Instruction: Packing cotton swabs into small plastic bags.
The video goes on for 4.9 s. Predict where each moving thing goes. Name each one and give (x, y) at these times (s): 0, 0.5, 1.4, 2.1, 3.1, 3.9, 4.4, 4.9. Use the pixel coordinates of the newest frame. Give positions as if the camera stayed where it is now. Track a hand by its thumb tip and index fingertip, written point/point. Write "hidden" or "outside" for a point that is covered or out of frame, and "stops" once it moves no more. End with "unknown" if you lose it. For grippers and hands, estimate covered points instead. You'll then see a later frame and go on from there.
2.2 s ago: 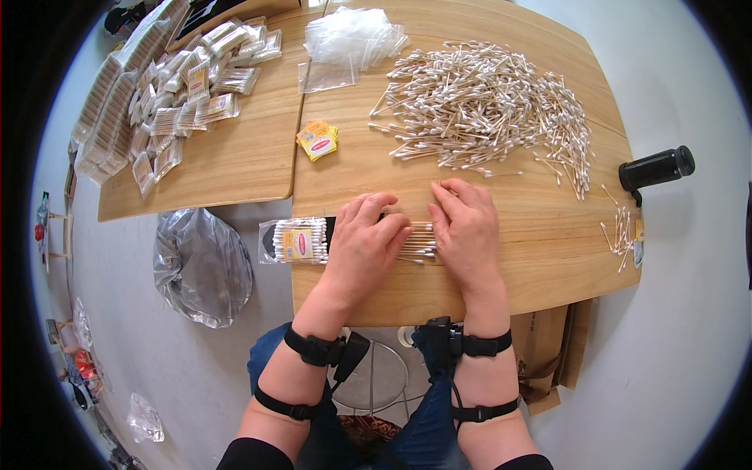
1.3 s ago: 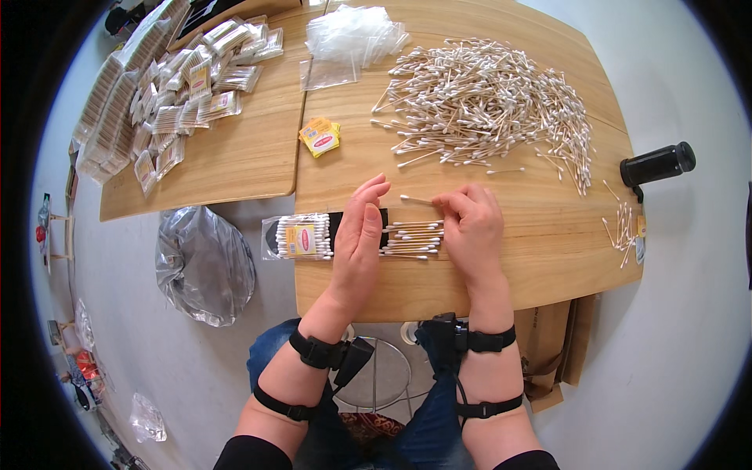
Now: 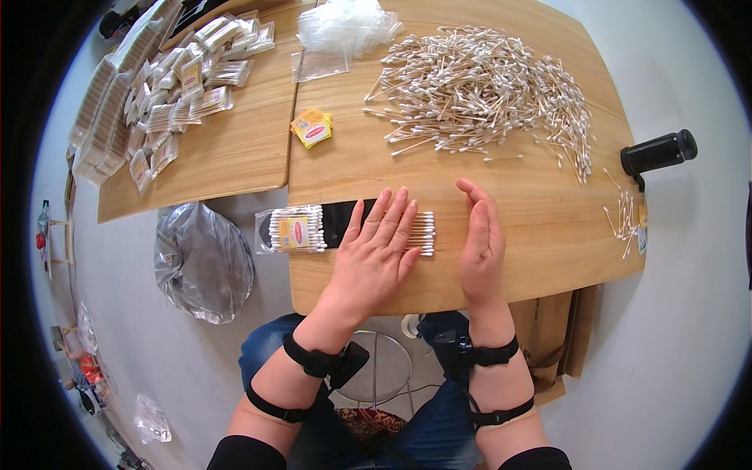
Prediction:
bunch of cotton swabs: (411, 233) (412, 231) hidden (344, 226) (343, 225) (344, 227) (317, 229) hidden
left hand: (414, 247)/(413, 201) (407, 242)/(407, 198) (289, 201)/(285, 208) (292, 201)/(293, 214) (297, 201)/(296, 213) (274, 195)/(285, 219) (275, 193)/(285, 220) (258, 195)/(268, 210)
right hand: (480, 204)/(463, 185) (430, 241)/(437, 198) unknown

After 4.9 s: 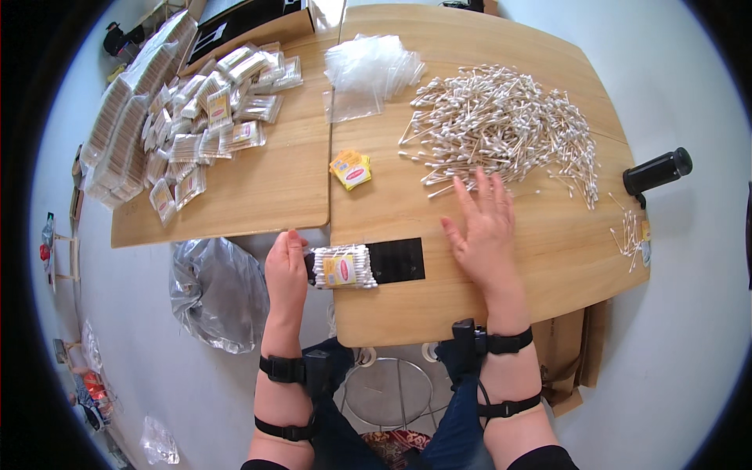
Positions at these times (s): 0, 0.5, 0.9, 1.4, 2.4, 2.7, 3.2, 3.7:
small clear plastic bag of swabs with yellow label: (338, 267) (357, 265) (344, 268) stops
bunch of cotton swabs: (476, 182) (463, 211) (448, 221) (458, 227) (456, 227) (437, 246) (448, 269) (450, 266)
left hand: (293, 232)/(301, 245) (341, 233)/(338, 225) (430, 259)/(430, 227) (410, 251)/(406, 230) (441, 268)/(442, 253) (433, 259)/(429, 250) (432, 271)/(439, 267) (437, 268)/(440, 256)
right hand: (441, 222)/(459, 183) (428, 251)/(438, 218) (465, 241)/(465, 212) (480, 242)/(485, 226) (485, 232)/(491, 232) (494, 226)/(500, 227) (478, 247)/(479, 243) (467, 250)/(469, 242)

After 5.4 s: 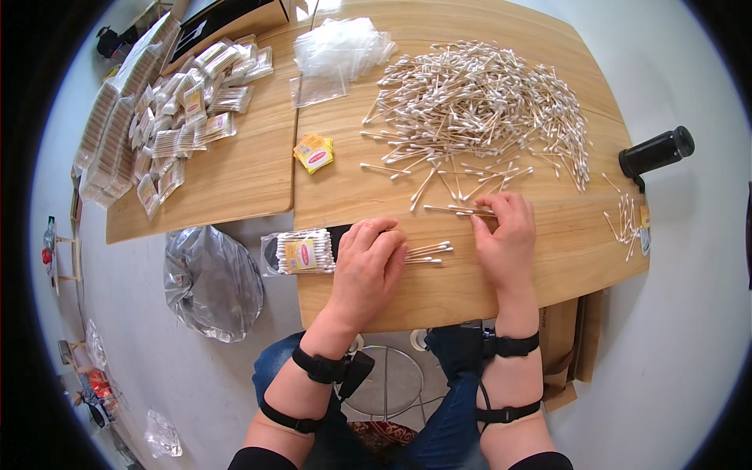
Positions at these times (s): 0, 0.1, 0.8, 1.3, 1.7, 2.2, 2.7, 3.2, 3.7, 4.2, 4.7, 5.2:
left hand: (402, 248)/(400, 239) (399, 243)/(398, 228) (395, 240)/(399, 215) (401, 248)/(406, 230) (405, 245)/(409, 214) (406, 248)/(410, 233) (410, 253)/(413, 231) (405, 247)/(402, 213) (418, 258)/(418, 235) (415, 253)/(412, 218) (415, 254)/(412, 231) (418, 255)/(419, 229)
right hand: (479, 216)/(482, 207) (468, 221)/(468, 215) (421, 213)/(421, 197) (444, 224)/(441, 219) (438, 228)/(432, 216) (451, 204)/(458, 198) (467, 202)/(466, 181) (423, 235)/(412, 221) (480, 212)/(484, 208) (444, 220)/(446, 215) (468, 230)/(473, 228) (470, 223)/(474, 220)

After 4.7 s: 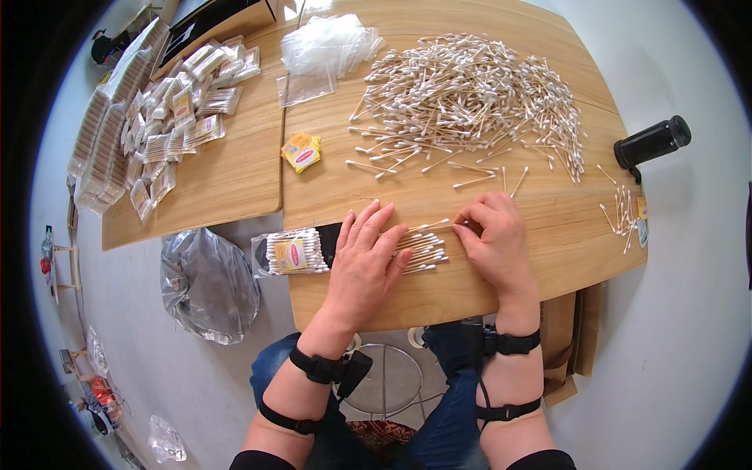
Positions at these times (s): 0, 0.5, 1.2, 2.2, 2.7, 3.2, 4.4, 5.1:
bunch of cotton swabs: (419, 249) (421, 250) (415, 251) (403, 251) (404, 251) (407, 250) (407, 244) (404, 239)
left hand: (406, 251)/(402, 228) (409, 253)/(409, 226) (393, 242)/(394, 211) (363, 233)/(376, 195) (346, 222)/(368, 187) (425, 284)/(409, 228) (429, 285)/(414, 225) unknown
right hand: (460, 226)/(465, 223) (462, 218)/(466, 215) (434, 222)/(437, 219) (426, 223)/(417, 205) (444, 223)/(423, 202) (481, 205)/(456, 190) (481, 200)/(454, 190) (474, 200)/(449, 195)

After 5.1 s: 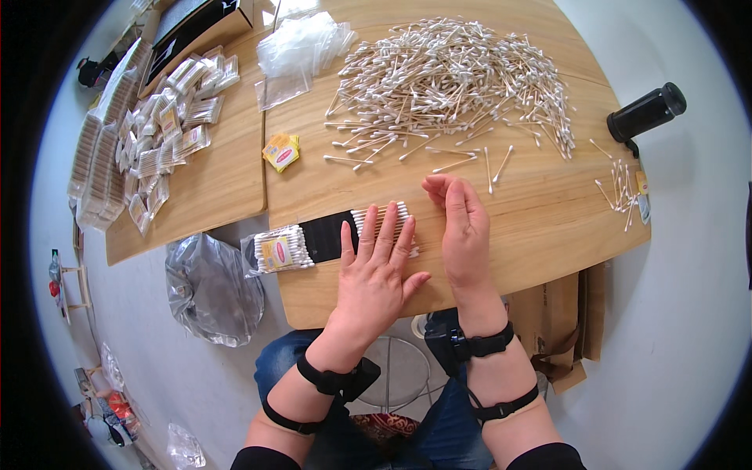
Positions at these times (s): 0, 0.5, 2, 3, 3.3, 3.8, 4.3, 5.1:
bunch of cotton swabs: (390, 229) (388, 226) (390, 229) (391, 228) (391, 228) (394, 233) (395, 235) (370, 230)
right hand: (455, 184)/(431, 180) (459, 183)/(434, 180) (425, 223)/(426, 236) (420, 216)/(424, 228) (420, 214)/(424, 222) (415, 209)/(417, 214) (422, 202)/(422, 195) (386, 248)/(383, 204)

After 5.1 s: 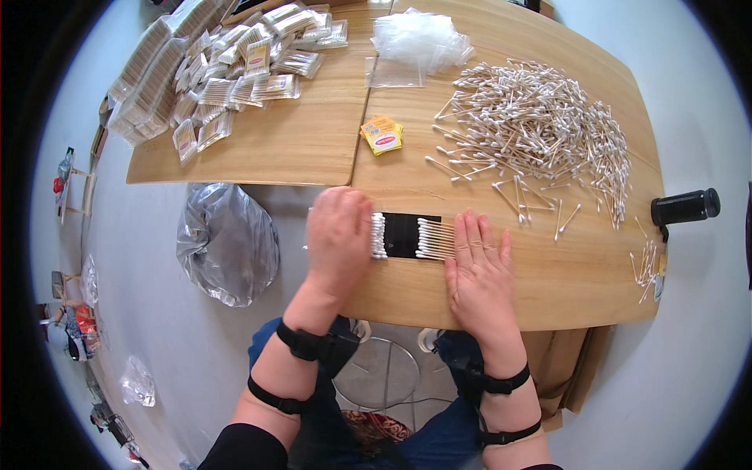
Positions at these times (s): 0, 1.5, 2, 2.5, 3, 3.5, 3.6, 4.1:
small clear plastic bag of swabs with yellow label: (358, 235) (354, 232) (348, 230) (345, 230) (332, 229) (270, 206) (272, 207) (386, 251)
bunch of cotton swabs: (442, 240) (397, 236) (367, 232) hidden hidden hidden hidden hidden
left hand: (373, 207)/(367, 200) (339, 234)/(353, 195) (345, 232)/(353, 195) (349, 231)/(353, 195) (333, 232)/(340, 199) (294, 226)/(296, 192) (308, 228)/(312, 190) (410, 280)/(433, 249)
right hand: (451, 260)/(462, 219) (378, 270)/(412, 209) (351, 267)/(381, 206) (354, 279)/(388, 218) (337, 276)/(367, 214) (348, 256)/(364, 198) (349, 257)/(366, 199) (379, 277)/(374, 239)

